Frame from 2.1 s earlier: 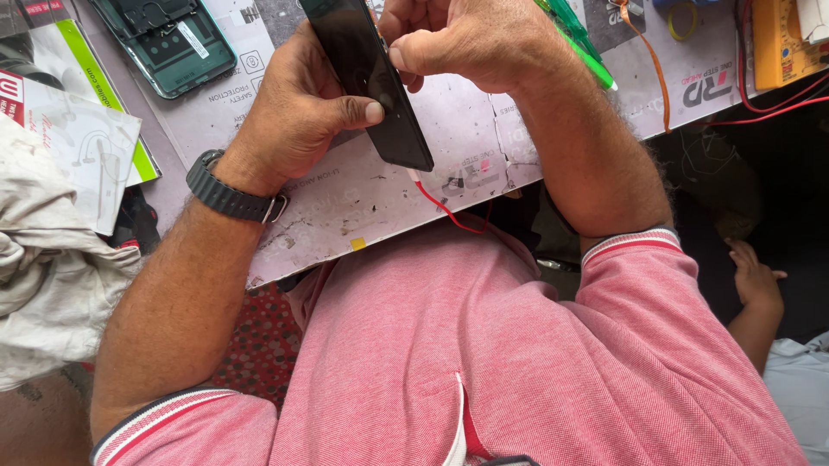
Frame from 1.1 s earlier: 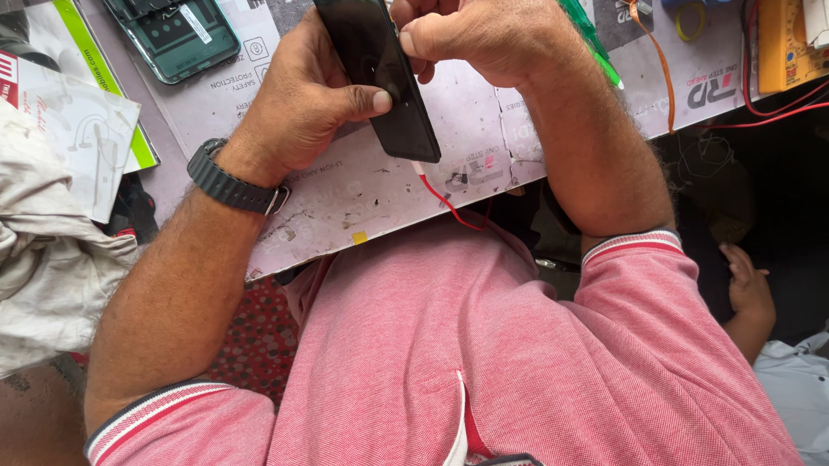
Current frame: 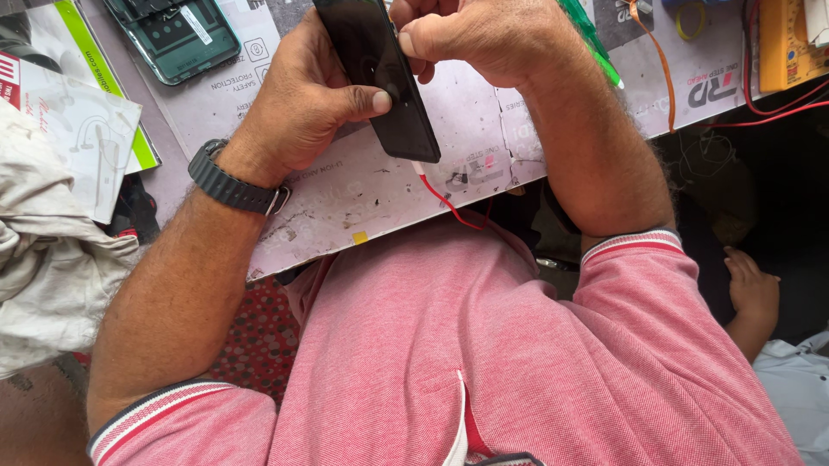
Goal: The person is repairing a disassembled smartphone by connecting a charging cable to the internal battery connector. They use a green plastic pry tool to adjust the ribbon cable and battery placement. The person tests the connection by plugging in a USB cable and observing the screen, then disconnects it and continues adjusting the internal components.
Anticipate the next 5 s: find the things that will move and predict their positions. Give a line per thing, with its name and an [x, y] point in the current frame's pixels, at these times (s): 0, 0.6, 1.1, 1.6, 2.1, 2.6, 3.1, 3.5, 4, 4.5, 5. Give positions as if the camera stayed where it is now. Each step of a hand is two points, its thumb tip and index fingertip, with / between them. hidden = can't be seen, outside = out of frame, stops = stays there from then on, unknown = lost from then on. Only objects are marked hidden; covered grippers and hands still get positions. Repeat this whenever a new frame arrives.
black smartphone with exposed battery: [376, 63] [375, 65] [361, 48] [361, 21] [353, 17] [354, 21] [344, 20] [334, 9] [336, 8] [333, 22] [337, 22]
red charging cable with white plug: [446, 202] [446, 202] [446, 202] [452, 119] [453, 123] [456, 122] [511, 149] [514, 147] [514, 148] [516, 151] [517, 154]
left hand: [393, 106]/[382, 16] [389, 104]/[380, 19] [351, 38]/[343, 5] [349, 33]/outside [363, 52]/outside [360, 51]/outside [343, 53]/outside [331, 46]/outside [330, 44]/outside [325, 36]/outside [328, 48]/outside
right hand: [412, 46]/[396, 31] [413, 45]/[397, 37] [444, 80]/[469, 60] [421, 103]/[434, 90] [429, 107]/[439, 106] [436, 103]/[448, 109] [479, 78]/[477, 70] [481, 80]/[478, 70] [478, 83]/[475, 74] stops

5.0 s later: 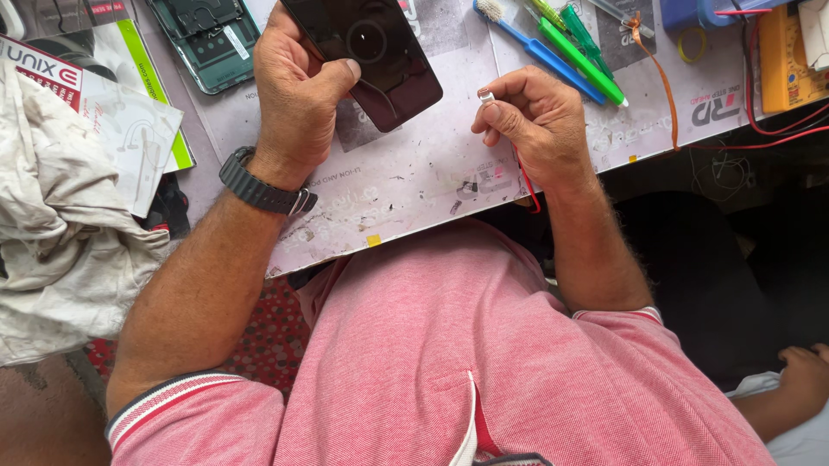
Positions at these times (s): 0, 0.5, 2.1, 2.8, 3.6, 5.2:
black smartphone with exposed battery: [361, 43] [365, 44] [367, 47] [367, 49] [368, 48] [374, 65]
red charging cable with white plug: [523, 170] [526, 173] [527, 184] [528, 185] [528, 188] hidden
left hand: [352, 66]/[339, 12] [355, 65]/[343, 16] [355, 69]/[342, 19] [358, 70]/[344, 20] [358, 70]/[345, 22] [359, 75]/[353, 42]

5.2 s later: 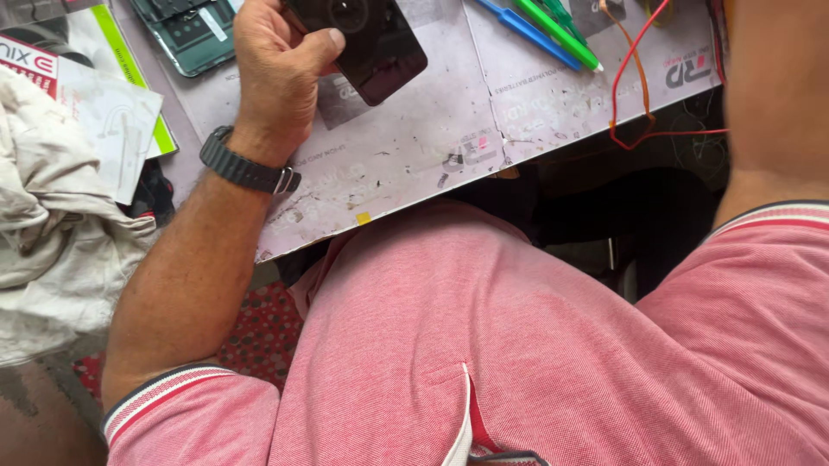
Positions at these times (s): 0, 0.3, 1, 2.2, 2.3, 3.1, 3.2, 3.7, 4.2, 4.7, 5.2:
left hand: [338, 34]/[330, 1] [347, 33]/[339, 1] [343, 22]/outside outside outside outside outside outside outside/[370, 2] outside [347, 61]/outside

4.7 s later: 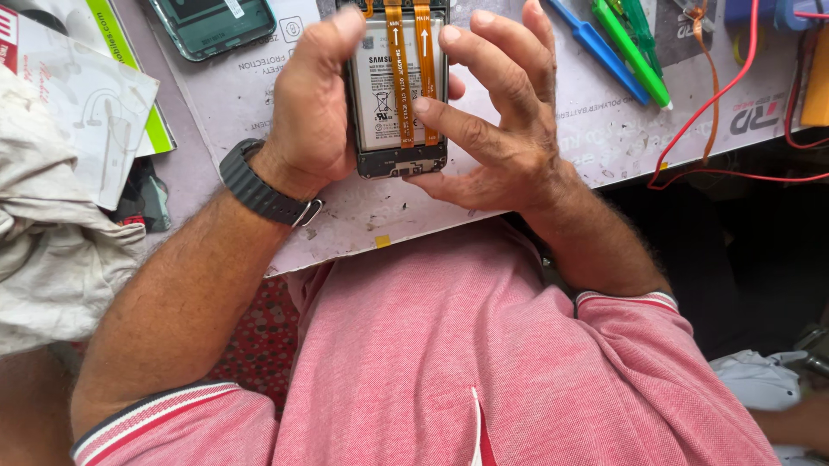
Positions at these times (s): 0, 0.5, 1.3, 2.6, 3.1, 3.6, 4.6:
black smartphone with exposed battery: [398, 62] [414, 63] [416, 63] [412, 69] [427, 70] [385, 62] [390, 78]
left hand: [344, 18]/[428, 34] [388, 105]/[432, 22] [392, 87]/[418, 26] [385, 106]/[414, 33] [399, 100]/[440, 24] [383, 60]/[407, 29] [354, 57]/[391, 49]
right hand: [415, 168]/[420, 106] [412, 187]/[413, 101] [452, 170]/[428, 88] [459, 168]/[429, 92] [461, 162]/[459, 89] [665, 27]/[669, 24] [640, 67]/[641, 45]

